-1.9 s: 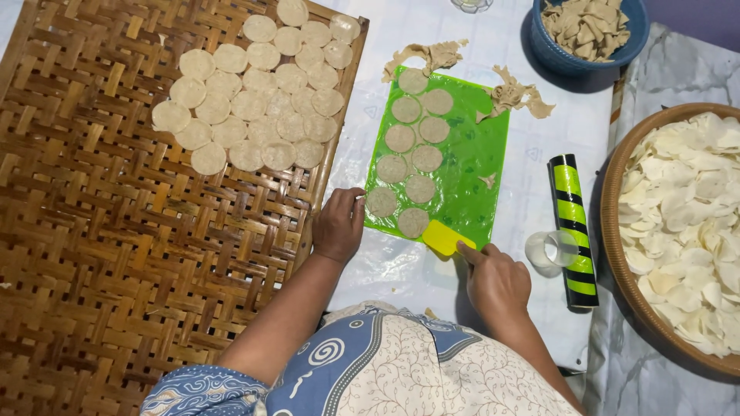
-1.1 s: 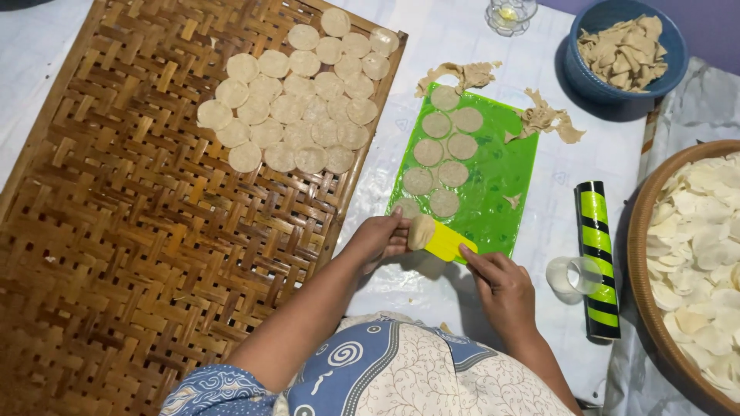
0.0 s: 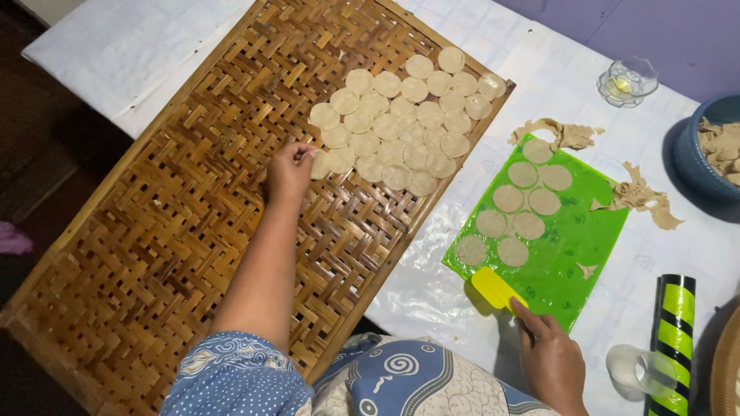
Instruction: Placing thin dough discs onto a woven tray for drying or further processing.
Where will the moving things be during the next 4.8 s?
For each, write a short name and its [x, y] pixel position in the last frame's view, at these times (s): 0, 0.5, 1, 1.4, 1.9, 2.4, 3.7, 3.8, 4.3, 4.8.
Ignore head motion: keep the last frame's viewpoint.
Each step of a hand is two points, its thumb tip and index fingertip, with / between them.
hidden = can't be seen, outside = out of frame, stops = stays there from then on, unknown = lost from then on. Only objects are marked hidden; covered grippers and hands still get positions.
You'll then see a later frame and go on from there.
yellow plastic spatula: [495, 289] [504, 285] [545, 256] [533, 244] [504, 253] [470, 251] [527, 252] [552, 251] [549, 230] [556, 217]
thin dough disc: [318, 164] [308, 149] stops
thin dough disc: [528, 225] [528, 225] [528, 225] [527, 222] [491, 230] [452, 228] [298, 127] [301, 135] stops
left hand: [311, 157]/[312, 155] [299, 143]/[302, 138] [291, 142]/[275, 125] [361, 173]/[357, 155] [452, 220]/[466, 240] [437, 219]/[440, 215] [277, 120]/[283, 108] [279, 120]/[276, 103] [329, 154]/[329, 134] [431, 218]/[438, 202]
right hand: [519, 329]/[515, 307] [527, 325]/[524, 304] [562, 294]/[554, 273] [549, 277]/[545, 259] [521, 284]/[522, 262] [499, 291]/[493, 267] [546, 292]/[544, 273] [567, 290]/[566, 271] [568, 263]/[559, 247] [566, 252]/[569, 236]

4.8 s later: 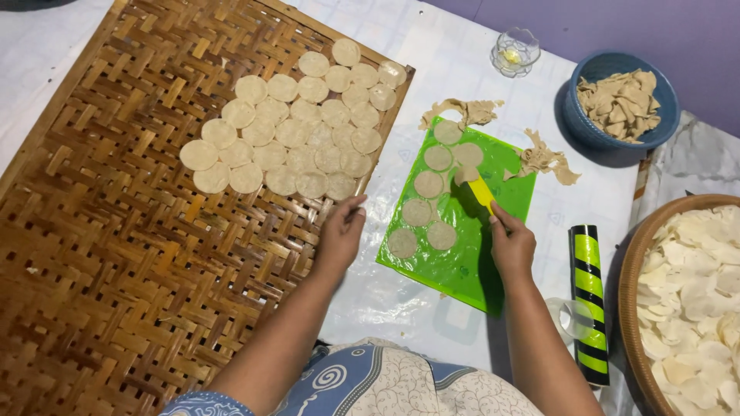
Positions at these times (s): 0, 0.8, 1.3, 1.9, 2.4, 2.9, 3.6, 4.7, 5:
yellow plastic spatula: [480, 190] [419, 236] [435, 250] [450, 246] [471, 258] [464, 247] [422, 254] [433, 255] [451, 240]
thin dough disc: [466, 174] [353, 213] [210, 146] [190, 134] [184, 132] stops
thin dough disc: [441, 236] [441, 236] [441, 236] [441, 236] [441, 236] [443, 234] [398, 246] [209, 110] [208, 109]
left hand: [361, 215]/[365, 198] [349, 206]/[352, 201] [199, 142]/[201, 137] [175, 133]/[181, 121] [224, 157]/[204, 135] [352, 219]/[352, 203] [396, 238]/[396, 234] [203, 103]/[206, 99] [198, 104]/[166, 76]
right hand: [494, 221]/[494, 205] [451, 268]/[441, 246] [465, 286]/[457, 262] [476, 280]/[471, 259] [498, 287]/[489, 274] [485, 277]/[483, 259] [454, 289]/[442, 263] [462, 288]/[455, 267] [476, 275]/[471, 255]

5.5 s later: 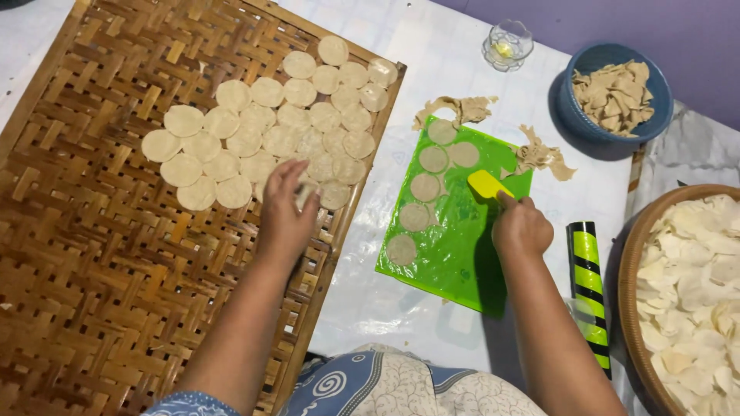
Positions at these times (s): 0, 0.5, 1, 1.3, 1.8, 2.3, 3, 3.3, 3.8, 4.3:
yellow plastic spatula: [487, 185] [479, 172] [482, 162] [426, 213] [393, 224] [409, 232] [424, 230] [466, 192] [484, 125] [493, 95]
thin dough disc: [464, 154] [464, 154] [467, 143] [399, 203] [352, 215] [129, 111] [133, 105] [144, 104] stops
ragged strip of dough trimmings: [464, 107] [464, 107] [464, 107] [464, 107] [464, 107] [464, 107] [464, 107] [464, 107] [464, 107] [463, 89]
left hand: [316, 189]/[307, 162] [350, 230]/[343, 205] [374, 224]/[374, 205] [359, 188]/[391, 204] [351, 211]/[352, 203] [142, 121]/[139, 112] [128, 106]/[133, 98] [124, 102]/[85, 85] [363, 226]/[363, 208] [377, 251]/[385, 245]
right hand: [506, 211]/[497, 198] [503, 197]/[486, 184] [495, 195]/[497, 179] [454, 236]/[444, 217] [431, 250]/[417, 233] [443, 259]/[432, 240] [453, 258]/[446, 241] [490, 223]/[487, 208] [501, 139]/[501, 143] [497, 138]/[501, 117]

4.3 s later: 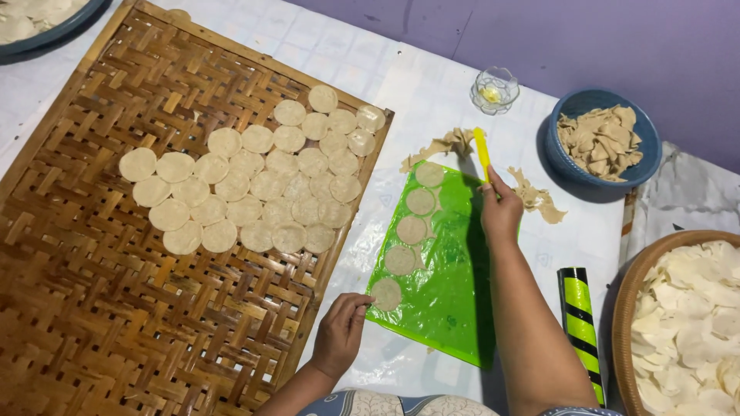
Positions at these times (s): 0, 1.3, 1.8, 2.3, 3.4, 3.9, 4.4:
yellow plastic spatula: [481, 148] [467, 202] [455, 212] [463, 226] [476, 205] [458, 200] [463, 249]
ragged strip of dough trimmings: [451, 143] [482, 163] stops
right hand: [487, 189]/[490, 169] [486, 237]/[481, 219] [472, 246]/[464, 228] [486, 263]/[476, 243] [486, 241]/[486, 221] [469, 229]/[466, 214] [490, 289]/[472, 266]

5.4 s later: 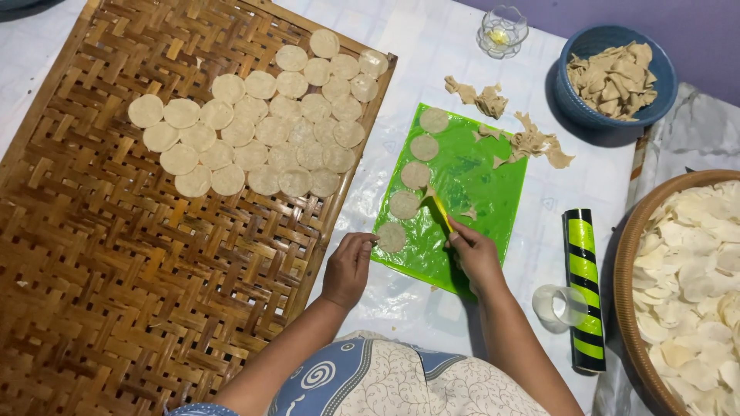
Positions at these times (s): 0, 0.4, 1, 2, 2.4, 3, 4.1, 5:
yellow plastic spatula: [438, 208] [472, 192] [473, 123] [468, 140] [465, 133] [455, 126] [390, 219] [411, 229]
thin dough disc: [434, 120] [434, 120] [434, 120] [434, 120] [434, 120] [436, 116] [358, 219] [269, 192]
left hand: [365, 244]/[377, 243] [366, 244]/[379, 242] [368, 241]/[379, 238] [370, 238]/[380, 234] [369, 240]/[379, 236] [365, 242]/[377, 238] [348, 215]/[340, 195] [254, 191]/[244, 168]
right hand: [453, 236]/[451, 218] [488, 225]/[484, 209] [472, 153]/[477, 134] [490, 165]/[480, 154] [486, 157]/[476, 151] [476, 152]/[468, 140] [427, 243]/[409, 229] [446, 260]/[434, 243]

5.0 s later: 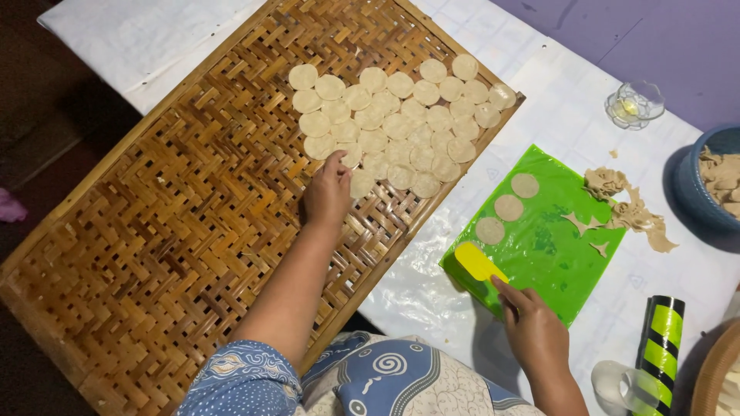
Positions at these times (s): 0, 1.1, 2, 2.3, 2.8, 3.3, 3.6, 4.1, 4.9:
yellow plastic spatula: [478, 262] [538, 213] [466, 233] [443, 243] [453, 254] [468, 252] [534, 238] [524, 233] [448, 253]
thin dough disc: [525, 185] [525, 185] [441, 214] [410, 222] [354, 184] [326, 170] stops
thin dough disc: [509, 208] [509, 208] [509, 208] [509, 208] [509, 208] [509, 208] [509, 208] [509, 208] [424, 236]
left hand: [346, 177]/[345, 155] [325, 169]/[319, 154] [414, 196]/[429, 211] [408, 216]/[408, 212] [340, 180]/[340, 177] [314, 168]/[317, 165] [307, 169]/[307, 152] [312, 172]/[309, 156] [414, 231]/[416, 229]
right hand: [504, 304]/[497, 284] [558, 245]/[541, 231] [494, 268]/[480, 248] [470, 278]/[461, 261] [480, 292]/[470, 272] [496, 296]/[485, 273] [549, 280]/[542, 260] [545, 266]/[529, 259] [475, 287]/[462, 269]

